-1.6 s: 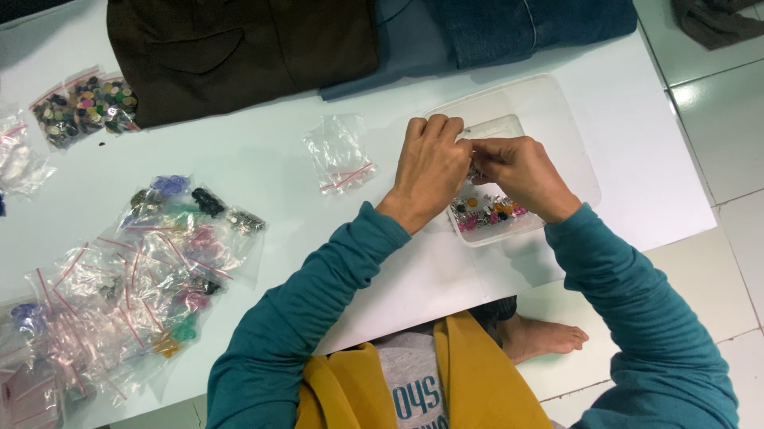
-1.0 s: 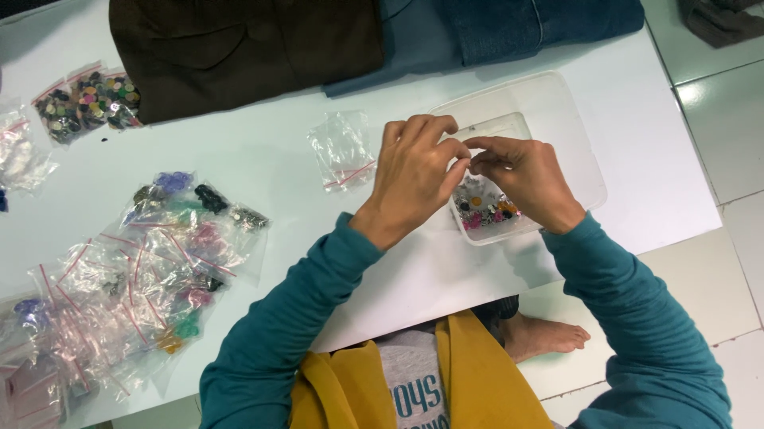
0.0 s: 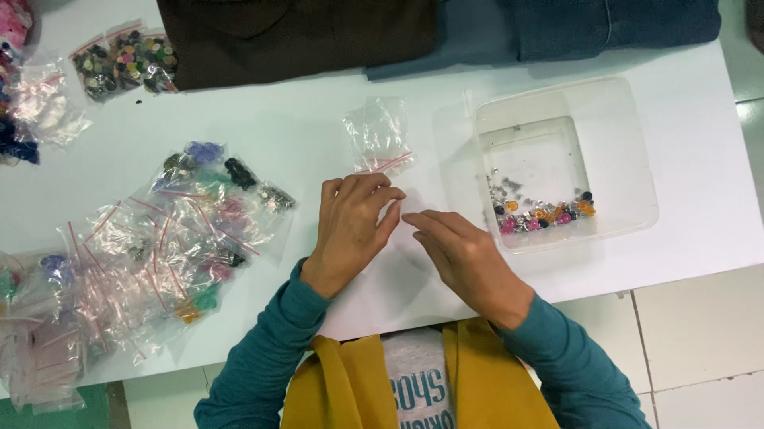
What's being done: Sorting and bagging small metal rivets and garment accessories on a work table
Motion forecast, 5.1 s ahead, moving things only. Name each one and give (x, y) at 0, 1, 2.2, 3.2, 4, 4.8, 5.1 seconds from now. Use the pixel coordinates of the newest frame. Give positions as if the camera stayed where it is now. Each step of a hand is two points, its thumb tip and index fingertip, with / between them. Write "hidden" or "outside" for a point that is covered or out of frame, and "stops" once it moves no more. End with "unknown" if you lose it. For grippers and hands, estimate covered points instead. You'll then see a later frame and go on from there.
left hand: (398, 203)/(401, 197) (501, 152)/(507, 159) (389, 239)/(390, 231) (516, 165)/(519, 165) (434, 210)/(432, 205) (440, 208)/(442, 200) (514, 176)/(521, 176)
right hand: (416, 233)/(405, 219) (527, 175)/(533, 173) (410, 231)/(409, 228) (538, 190)/(541, 185) (499, 213)/(493, 205) (471, 223)/(465, 215) (542, 183)/(539, 175)

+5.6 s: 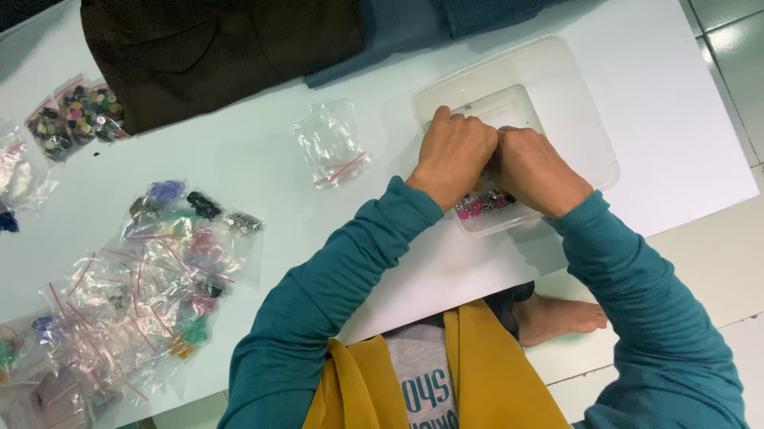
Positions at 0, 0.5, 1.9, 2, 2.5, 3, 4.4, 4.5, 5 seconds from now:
left hand: (468, 148)/(474, 156) (458, 143)/(465, 145) (464, 164)/(466, 162) (458, 159)/(462, 164) (462, 154)/(461, 161) (371, 232)/(358, 234) (450, 143)/(454, 150) (447, 144)/(452, 153) (446, 152)/(445, 150)
right hand: (499, 166)/(496, 164) (495, 150)/(495, 148) (497, 170)/(493, 169) (496, 171)/(493, 171) (492, 171)/(495, 168) (401, 246)/(392, 238) (477, 172)/(476, 173) (479, 175)/(477, 172) (472, 170)/(474, 164)

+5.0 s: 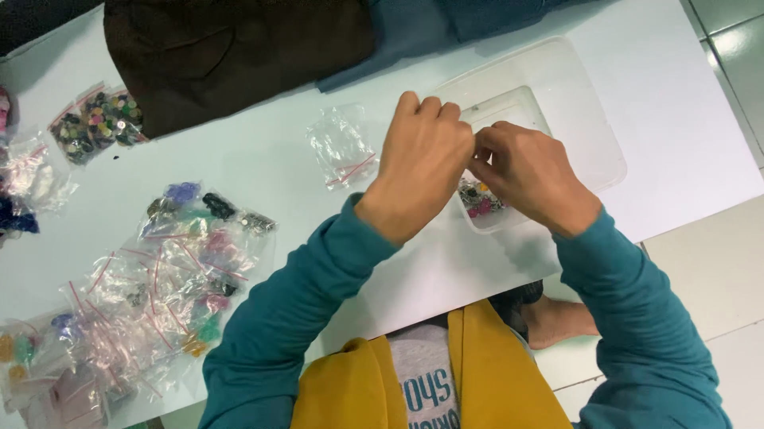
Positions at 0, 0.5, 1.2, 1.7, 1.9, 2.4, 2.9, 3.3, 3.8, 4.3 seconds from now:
left hand: (454, 148)/(453, 146) (370, 232)/(367, 229) (357, 228)/(364, 224) (456, 149)/(463, 150) (453, 142)/(461, 146) (465, 143)/(464, 142) (368, 223)/(358, 224) (360, 231)/(358, 227) (467, 159)/(473, 167) (477, 171)/(484, 159)
right hand: (480, 166)/(482, 160) (405, 246)/(399, 240) (395, 249)/(389, 242) (489, 174)/(490, 172) (487, 177)/(493, 171) (488, 161)/(492, 161) (391, 237)/(388, 233) (388, 235)/(382, 230) (511, 177)/(507, 171) (517, 180)/(522, 177)

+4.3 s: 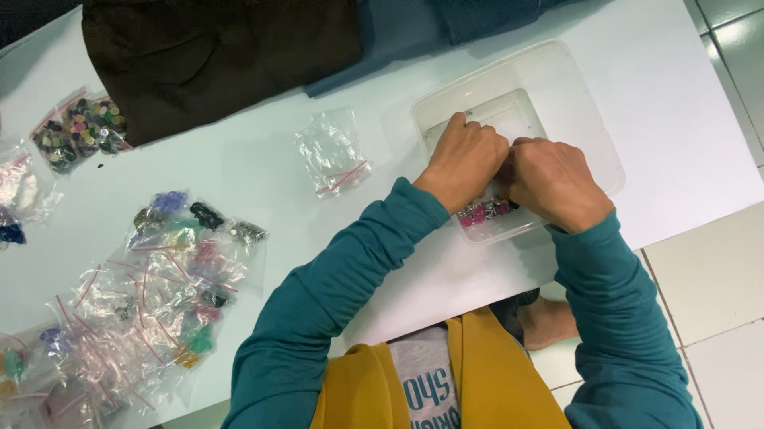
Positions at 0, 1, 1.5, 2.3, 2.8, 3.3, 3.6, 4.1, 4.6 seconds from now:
left hand: (475, 176)/(481, 164) (350, 234)/(350, 230) (358, 228)/(360, 223) (478, 156)/(479, 164) (473, 156)/(478, 161) (365, 237)/(357, 236) (363, 237)/(356, 237) (457, 148)/(461, 156) (474, 121)/(481, 139)
right hand: (515, 186)/(520, 184) (411, 244)/(402, 238) (384, 260)/(379, 253) (510, 184)/(510, 179) (495, 171)/(510, 177) (395, 244)/(398, 246) (389, 245)/(388, 244) (525, 177)/(520, 168) (521, 185)/(516, 178)

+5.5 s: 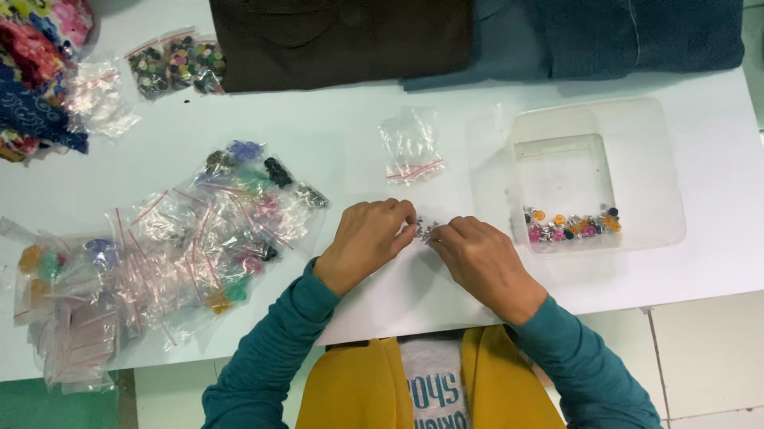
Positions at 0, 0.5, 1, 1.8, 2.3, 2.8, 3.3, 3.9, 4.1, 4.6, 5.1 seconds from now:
small clear zip bag with red seal: (411, 148) (411, 148) (408, 148) (406, 161) (402, 180) (397, 188) (386, 173) (397, 183) (399, 184) (403, 200) (398, 200)
left hand: (412, 228)/(406, 224) (397, 217)/(396, 208) (395, 182)/(400, 154) (398, 167)/(393, 170) (415, 185)/(395, 168) (410, 204)/(402, 164) (386, 193)/(367, 144) (395, 211)/(384, 163) (396, 212)/(386, 163) (410, 227)/(405, 177) (411, 225)/(404, 177)
right hand: (438, 240)/(437, 238) (430, 193)/(429, 183) (438, 165)/(425, 159) (421, 166)/(416, 159) (401, 187)/(406, 186) (403, 189)/(401, 188) (402, 214)/(404, 206) (415, 210)/(408, 209) (418, 210)/(406, 206) (408, 194)/(401, 192) (403, 196)/(396, 196)

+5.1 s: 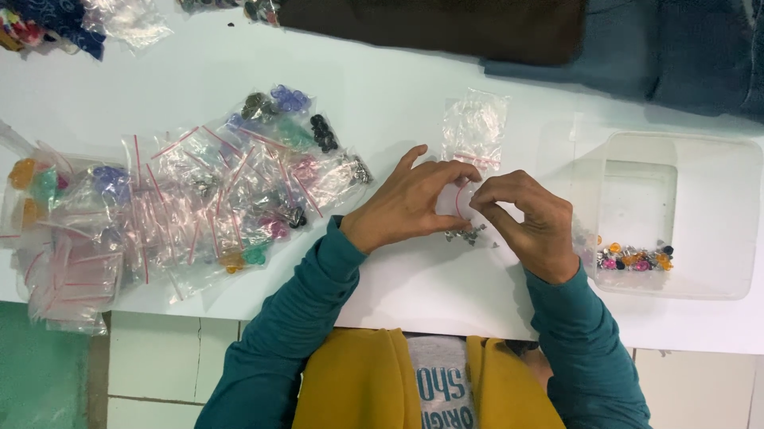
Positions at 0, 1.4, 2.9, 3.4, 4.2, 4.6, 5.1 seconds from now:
small clear zip bag with red seal: (460, 199) (461, 194) (462, 188) (466, 199) (460, 189) (441, 173) (452, 181)
left hand: (473, 232)/(478, 177) (462, 226)/(465, 171) (458, 222)/(462, 166) (464, 231)/(471, 177) (457, 223)/(461, 167) (443, 207)/(443, 148) (449, 215)/(452, 160)
right hand: (478, 200)/(476, 200) (481, 197)/(477, 193) (473, 227)/(469, 227) (485, 206)/(480, 203) (480, 217)/(474, 212) (465, 228)/(459, 222) (463, 230)/(457, 227)

